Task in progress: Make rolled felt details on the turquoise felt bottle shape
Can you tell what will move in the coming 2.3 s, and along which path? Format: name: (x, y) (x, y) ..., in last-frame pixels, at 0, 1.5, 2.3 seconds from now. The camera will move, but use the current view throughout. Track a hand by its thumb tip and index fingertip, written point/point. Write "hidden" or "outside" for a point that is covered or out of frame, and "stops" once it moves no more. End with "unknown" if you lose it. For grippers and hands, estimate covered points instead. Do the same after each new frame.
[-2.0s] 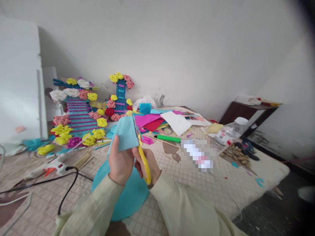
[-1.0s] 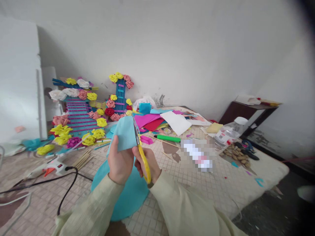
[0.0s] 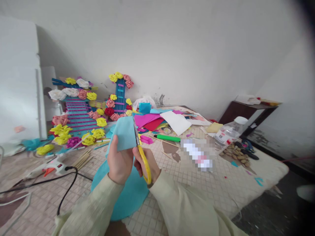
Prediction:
yellow and red handled scissors: (139, 147) (152, 137) (136, 142)
small turquoise sheet: (125, 134) (114, 130) (98, 191)
left hand: (117, 134)/(127, 126) (104, 132)/(110, 120) (133, 208)/(144, 205)
right hand: (133, 148)/(138, 165) (148, 136)/(145, 151) (137, 149)/(138, 147)

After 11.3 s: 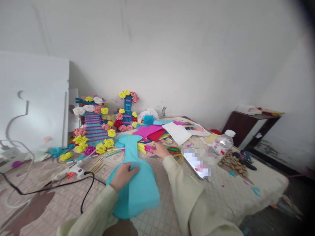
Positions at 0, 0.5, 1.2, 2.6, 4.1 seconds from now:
small turquoise sheet: (143, 190) (140, 181) stops
small magenta scrap: (150, 148) (146, 145) (131, 164) (129, 165) (128, 169)
left hand: (139, 167)/(137, 169) (129, 165)/(129, 159) (134, 168)/(133, 170) (130, 166)/(131, 168) (125, 164)/(125, 165)
right hand: (151, 148)/(153, 147) (147, 146)/(147, 148) (136, 164)/(136, 163) (134, 170)/(133, 163) (145, 163)/(146, 165)

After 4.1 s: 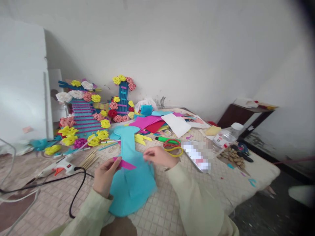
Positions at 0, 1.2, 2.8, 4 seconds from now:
small turquoise sheet: (140, 180) (140, 180) (143, 169) (138, 169)
small magenta scrap: (125, 164) (132, 163) (143, 133) (143, 133)
green utility knife: (166, 140) (164, 137) (157, 138) (157, 138)
left hand: (122, 158)/(121, 159) (130, 157)/(129, 160) (141, 149)/(140, 146) (128, 163)/(129, 154)
right hand: (144, 157)/(144, 158) (167, 136)/(167, 135) unknown

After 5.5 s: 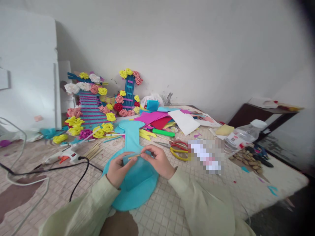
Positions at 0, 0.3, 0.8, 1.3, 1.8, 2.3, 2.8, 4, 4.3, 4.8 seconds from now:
short wooden stick: (135, 157) (136, 157) (137, 156) (138, 153) (138, 154) (137, 154) (140, 156) (133, 155) (132, 155) (129, 153)
left hand: (137, 158)/(136, 156) (136, 158)/(137, 157) (134, 157)/(134, 157) (132, 155)/(131, 156) (132, 156)/(132, 156) (132, 155)/(131, 156) (134, 157)/(134, 157) (134, 162)/(139, 156) (133, 159)/(136, 162) (130, 157)/(134, 155)
right hand: (142, 155)/(141, 152) (140, 158)/(141, 152) (141, 157)/(141, 155) (145, 153)/(143, 149) (146, 153)/(144, 154) (147, 153)/(145, 152) (147, 155)/(145, 157) (167, 142)/(167, 144) (175, 143)/(176, 143) (162, 132)/(163, 130)

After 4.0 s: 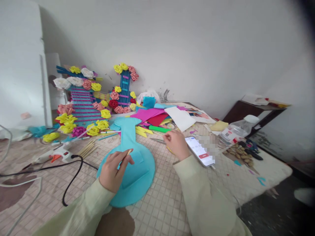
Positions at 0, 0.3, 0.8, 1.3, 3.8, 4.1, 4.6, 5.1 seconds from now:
green utility knife: (159, 129) (159, 129) (158, 126) (147, 129) hidden (123, 160) (143, 148) (138, 160)
short wooden stick: (129, 152) (127, 151) (124, 150) (124, 150) hidden (120, 153) (119, 156) (124, 160)
left hand: (130, 158)/(135, 153) (129, 156)/(132, 159) (126, 154)/(130, 152) (125, 154)/(130, 151) unknown
right hand: (163, 138)/(164, 140) (172, 139)/(172, 139) (158, 128)/(159, 127) (148, 133)/(146, 135) (138, 157)/(124, 143) (124, 142)/(115, 150) (141, 158)/(140, 151) (134, 173)/(138, 161)

